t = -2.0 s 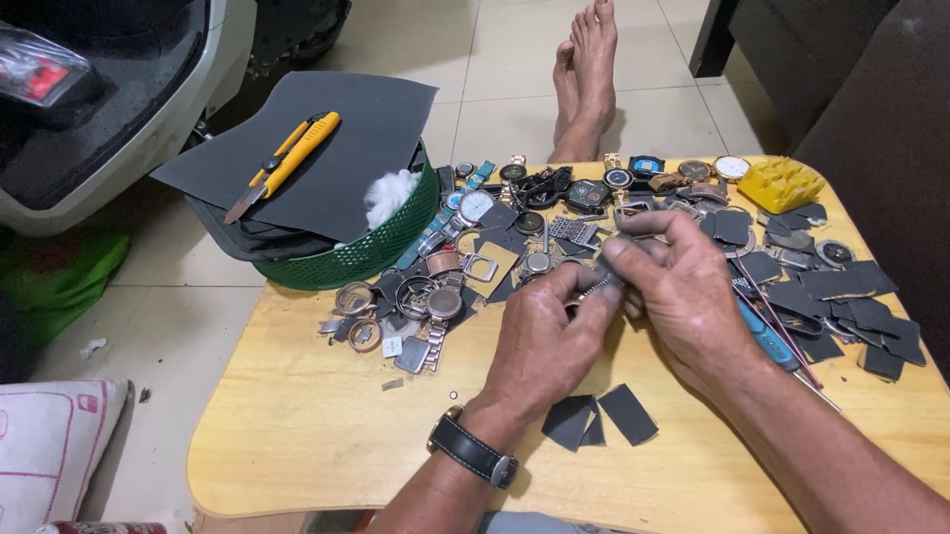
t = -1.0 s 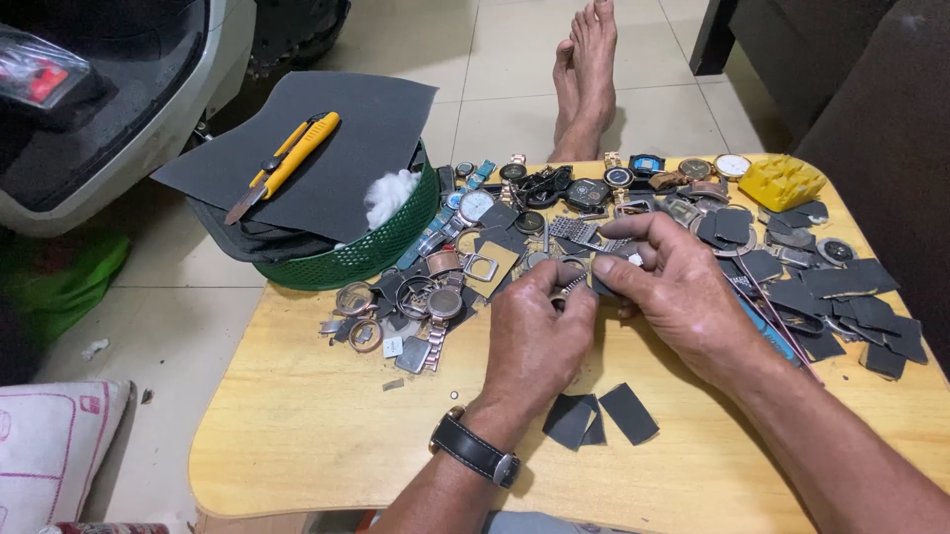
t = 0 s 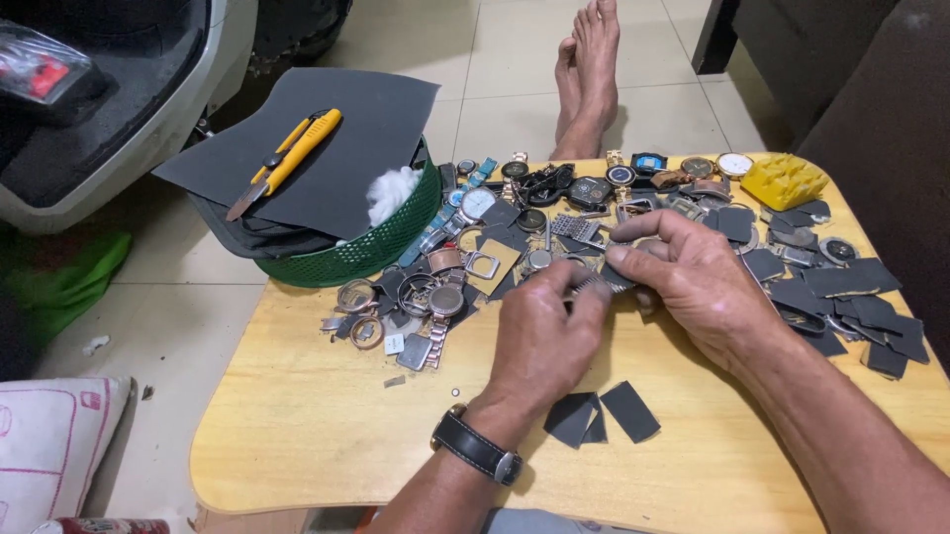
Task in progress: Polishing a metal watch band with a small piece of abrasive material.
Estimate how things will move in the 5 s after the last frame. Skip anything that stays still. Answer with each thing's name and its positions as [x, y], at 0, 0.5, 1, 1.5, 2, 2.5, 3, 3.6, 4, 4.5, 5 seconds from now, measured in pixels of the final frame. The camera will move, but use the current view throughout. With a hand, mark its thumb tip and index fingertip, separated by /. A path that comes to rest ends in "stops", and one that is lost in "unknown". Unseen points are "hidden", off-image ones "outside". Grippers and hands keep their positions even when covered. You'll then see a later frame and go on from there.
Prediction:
gold-rimmed watch with metal band: [585, 282] [579, 283] [586, 296] [582, 299] [582, 308] [577, 299] [578, 297] [576, 283] [572, 279] [579, 283] [573, 278]
small dark sandpaper piece: [616, 274] [620, 292] [616, 294] [618, 306] [620, 313] [607, 297] [608, 297] [606, 289] [600, 282] [606, 280] [613, 289]
left hand: [588, 291]/[600, 289] [581, 288]/[593, 287] [596, 307]/[604, 304] [591, 308]/[606, 297] [600, 327]/[602, 316] [600, 316]/[600, 293] [600, 314]/[601, 293] [581, 297]/[590, 281] [581, 294]/[584, 280] [590, 292]/[592, 282] [577, 283]/[582, 269]
right hand: [609, 252]/[614, 232] [601, 268]/[595, 256] [609, 280]/[598, 254] [608, 289]/[598, 267] [604, 298]/[602, 287] [601, 280]/[599, 273] [602, 278]/[594, 274] [603, 277]/[598, 261] [604, 274]/[593, 249] [608, 270]/[603, 245] [613, 271]/[599, 248]

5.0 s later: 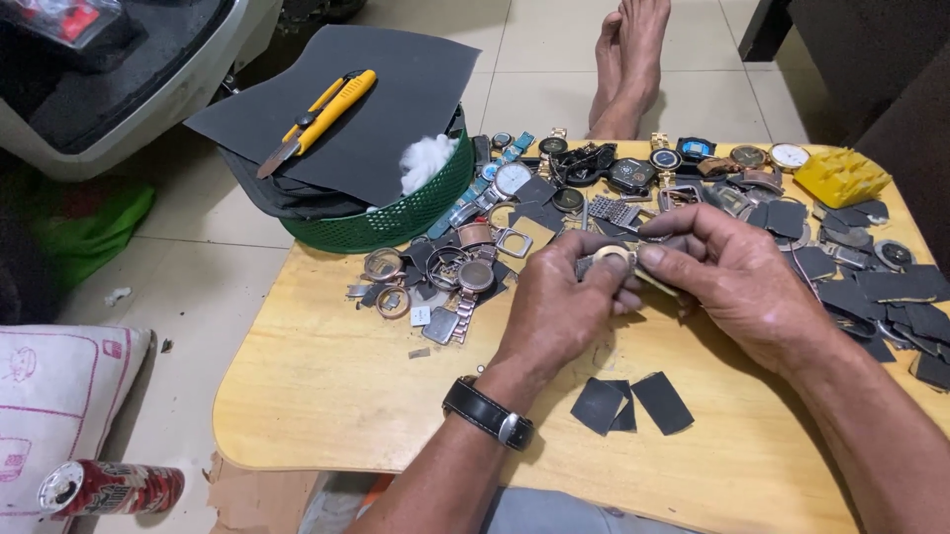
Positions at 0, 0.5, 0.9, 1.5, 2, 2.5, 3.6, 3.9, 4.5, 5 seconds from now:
gold-rimmed watch with metal band: [613, 260] [615, 259] [618, 258] [620, 263] [612, 257] [627, 273] [624, 282] [621, 281] [619, 274] [622, 272]
small dark sandpaper piece: [655, 274] [657, 268] [657, 262] [661, 269] [669, 273] [672, 274] [662, 293] [668, 302] [649, 281] [648, 273]
left hand: [620, 265]/[624, 251] [624, 265]/[629, 251] [626, 264]/[631, 250] [629, 268]/[633, 251] [617, 261]/[622, 247] [643, 284]/[642, 270] [649, 298]/[649, 295] [641, 299]/[649, 285] [635, 295]/[643, 271] [633, 292]/[642, 267]
right hand: [656, 255]/[642, 231] [656, 252]/[646, 223] [656, 245]/[653, 227] [657, 250]/[653, 231] [663, 250]/[651, 228] [665, 253]/[660, 236] [648, 273]/[644, 255] [650, 283]/[642, 266] [640, 261]/[642, 258] [641, 253]/[642, 239]

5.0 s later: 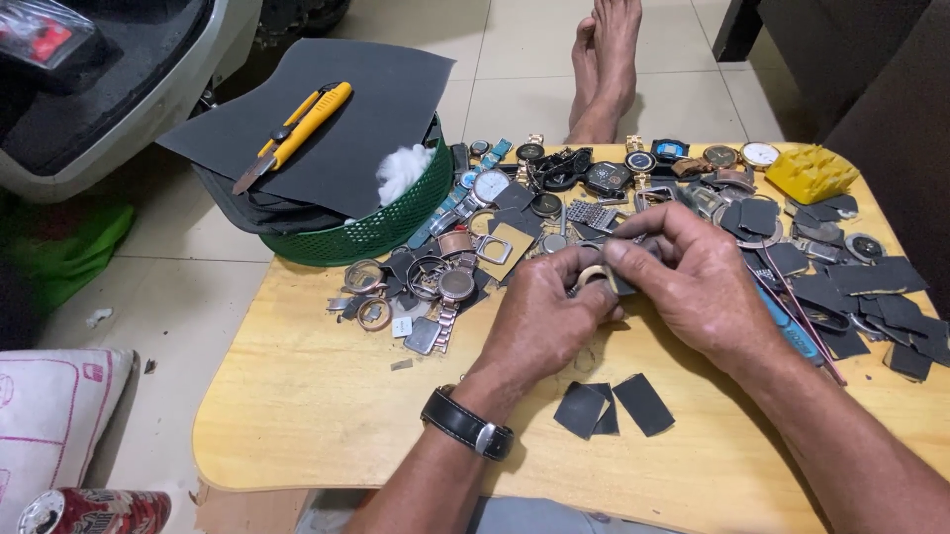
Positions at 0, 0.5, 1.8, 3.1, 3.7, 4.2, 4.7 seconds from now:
small dark sandpaper piece: [622, 276] [635, 280] [640, 276] [640, 283] [612, 267] [613, 266] [624, 264]
right hand: [615, 256]/[616, 242] [629, 256]/[631, 239] [635, 256]/[637, 246] [634, 261]/[625, 237] [618, 253]/[622, 230] [622, 248]/[643, 226] [630, 247]/[629, 238]

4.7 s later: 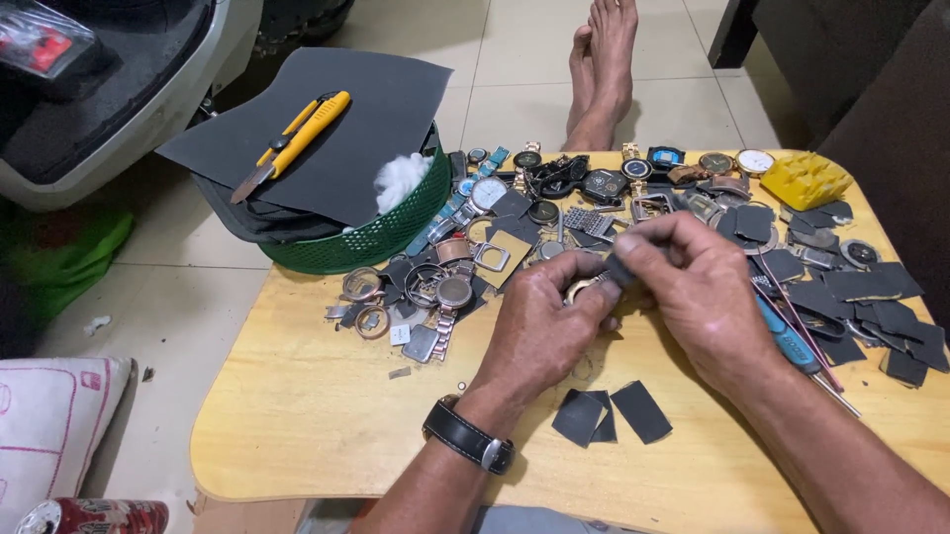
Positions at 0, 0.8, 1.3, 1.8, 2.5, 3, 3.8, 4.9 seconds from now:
gold-rimmed watch with metal band: [588, 285] [600, 282] [599, 276] [608, 278] [613, 283] [615, 263] stops
small dark sandpaper piece: [620, 268] [615, 266] [606, 281] [623, 255] [623, 259] [625, 256] [634, 241] [632, 245]
left hand: [608, 294]/[618, 279] [593, 282]/[592, 232] [585, 281]/[591, 238] [601, 282]/[598, 234] [595, 284]/[598, 238] [607, 262]/[611, 218] [634, 281]/[635, 261] [609, 275]/[635, 257]
right hand: [626, 252]/[625, 243] [621, 258]/[624, 219] [612, 267]/[619, 212] [630, 244]/[636, 217] [629, 240]/[637, 221] [632, 233]/[653, 198] [648, 235]/[666, 204] [641, 236]/[659, 195]

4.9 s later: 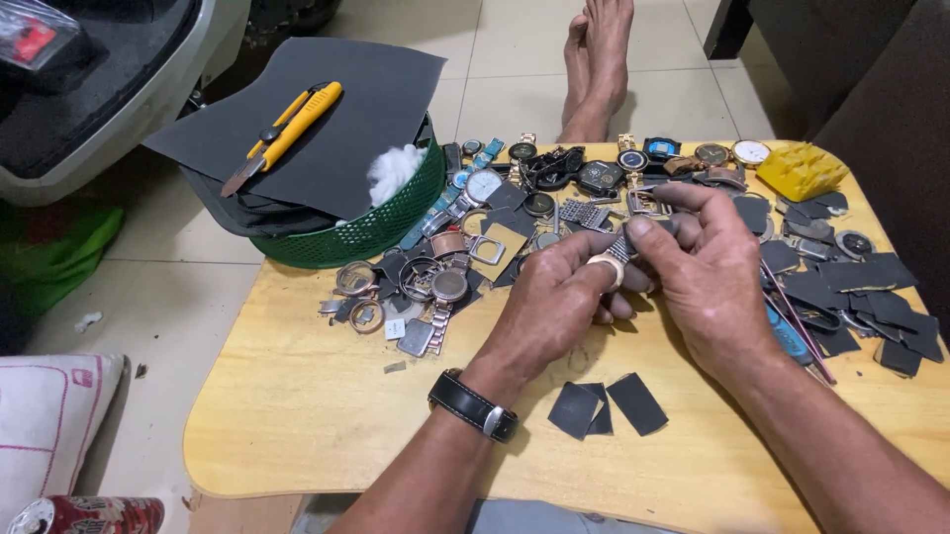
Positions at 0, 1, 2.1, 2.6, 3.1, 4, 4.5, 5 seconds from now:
left hand: [608, 270]/[634, 252] [625, 274]/[639, 269] [619, 279]/[632, 271] [615, 271]/[621, 268] [620, 283]/[630, 272] [612, 246]/[626, 278] [605, 256]/[626, 262] [611, 269]/[629, 266]
right hand: [641, 231]/[658, 190] [651, 216]/[661, 203] [649, 234]/[656, 207] [638, 242]/[645, 211] [646, 236]/[651, 212] [640, 230]/[660, 195] [622, 230]/[641, 199] [629, 220]/[659, 206]

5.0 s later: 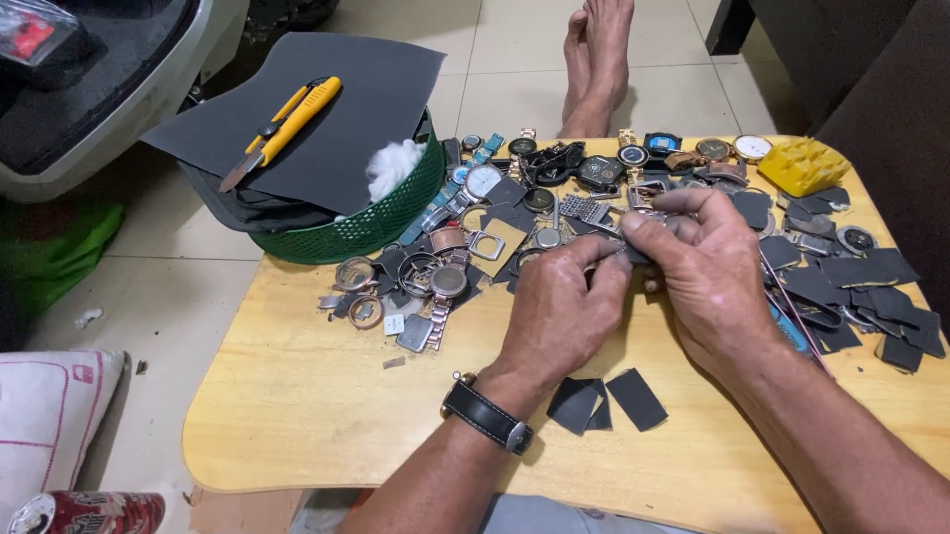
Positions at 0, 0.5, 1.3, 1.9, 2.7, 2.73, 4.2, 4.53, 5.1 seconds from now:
gold-rimmed watch with metal band: [615, 255] [610, 256] [618, 248] [631, 255] [615, 251] [614, 251] [634, 259] [621, 237] [624, 239]
small dark sandpaper piece: [637, 249] [633, 252] [637, 247] [645, 237] [628, 248] [624, 253] [637, 235] [613, 252] [607, 250]
right hand: [627, 212]/[658, 198] [623, 218]/[650, 193] [639, 219]/[653, 195] [655, 210]/[666, 197] [634, 220]/[659, 195] [633, 220]/[658, 194] [646, 206]/[668, 194] [609, 223]/[650, 187] [600, 223]/[633, 189]

